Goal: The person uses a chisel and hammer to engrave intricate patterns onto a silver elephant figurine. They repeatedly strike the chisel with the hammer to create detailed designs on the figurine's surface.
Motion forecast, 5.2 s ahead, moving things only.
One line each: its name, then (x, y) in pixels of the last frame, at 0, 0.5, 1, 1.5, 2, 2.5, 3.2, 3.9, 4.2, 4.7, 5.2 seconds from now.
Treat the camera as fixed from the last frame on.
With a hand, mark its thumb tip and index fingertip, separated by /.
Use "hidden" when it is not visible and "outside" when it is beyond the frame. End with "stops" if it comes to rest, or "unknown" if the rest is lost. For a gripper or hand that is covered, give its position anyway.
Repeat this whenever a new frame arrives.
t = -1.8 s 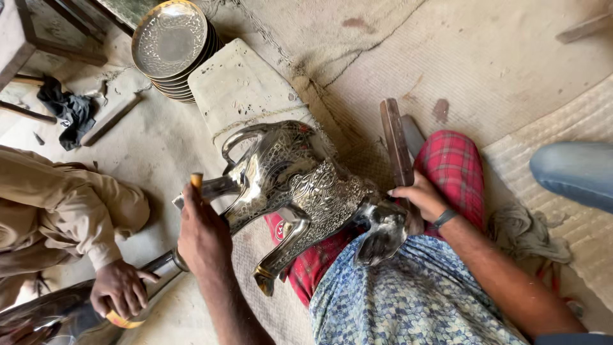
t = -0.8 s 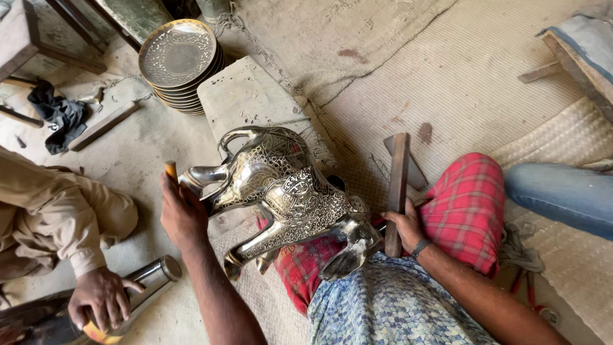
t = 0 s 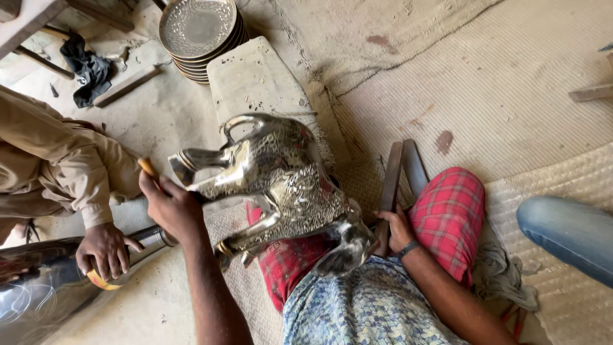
silver elephant figurine: (290, 189) (280, 180) (267, 181) (241, 171) (280, 180) (295, 216) (275, 218) (283, 209) stops
orange-handled chisel: (147, 168) (139, 146) (149, 137) (138, 134) (161, 124) (171, 203) (160, 216) (169, 215) (213, 217) (278, 188) (306, 192)
wooden bar hammer: (389, 194) (397, 180) (399, 188) (388, 192) (396, 197) (399, 203) (370, 218) (367, 226) (365, 200) (357, 203) (355, 180)
left hand: (162, 182)/(145, 174) (154, 161)/(141, 156) (158, 146)/(154, 145) (141, 142)/(143, 142) (169, 137)/(166, 135) (185, 208)/(170, 201) (174, 219)/(160, 210) (178, 220)/(166, 211) (224, 223)/(212, 215) (296, 195)/(274, 174) (309, 209)/(304, 178)
right hand: (380, 216)/(380, 203) (388, 203)/(390, 189) (390, 200)/(388, 195) (382, 214)/(381, 193) (388, 208)/(387, 203) (383, 217)/(379, 215) (382, 259)/(368, 226) (373, 281)/(362, 251) (375, 251)/(378, 221) (384, 238)/(385, 207) (387, 213)/(383, 177)

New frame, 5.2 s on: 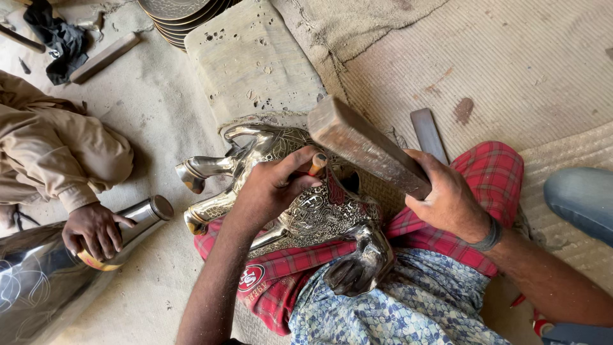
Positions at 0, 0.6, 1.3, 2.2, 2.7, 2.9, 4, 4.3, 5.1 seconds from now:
orange-handled chisel: (316, 165) (319, 162) (316, 160) (271, 160) (314, 163) (314, 164) (311, 170) (317, 166) (298, 181)
wooden bar hammer: (372, 151) (358, 132) (358, 135) (384, 163) (431, 106) (372, 150) (390, 156) (396, 150) (377, 175)
left hand: (319, 185)/(315, 148) (319, 184)/(313, 150) (317, 180)/(314, 145) (291, 171)/(270, 140) (315, 183)/(310, 150) (314, 185)/(313, 157) (315, 185)/(318, 153) (316, 184)/(319, 152) (309, 177)/(308, 174)
right hand: (405, 190)/(406, 150) (408, 173)/(401, 135) (413, 172)/(408, 134) (403, 207)/(410, 164) (411, 165)/(428, 135) (424, 143)/(421, 123) (438, 165)/(433, 139) (436, 181)/(441, 136) (422, 197)/(416, 166)

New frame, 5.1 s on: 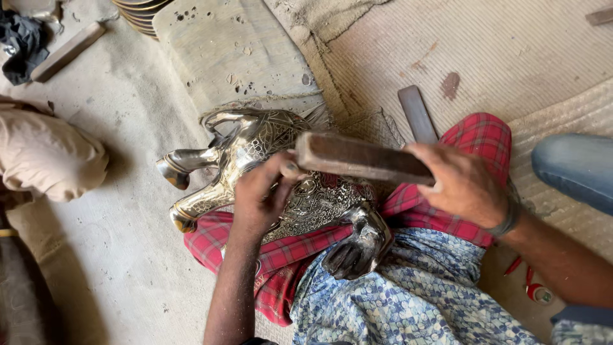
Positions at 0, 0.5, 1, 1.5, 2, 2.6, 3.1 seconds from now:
orange-handled chisel: (290, 172) (302, 169) hidden hidden hidden (310, 165) (307, 171)
wooden bar hammer: (369, 160) (357, 135) (351, 145) (342, 161) (339, 152) (361, 110) (358, 147)
left hand: (301, 167)/(300, 163) (307, 175)/(298, 163) (305, 177)/(304, 165) (301, 177)/(300, 169) (301, 181)/(307, 170) (305, 181)/(305, 154) (305, 176)/(307, 166)
right hand: (414, 179)/(408, 149) (412, 159)/(403, 121) (409, 154)/(404, 121) (410, 144)/(395, 125) (406, 147)/(390, 123) (401, 157)/(398, 109) (423, 159)/(413, 129)

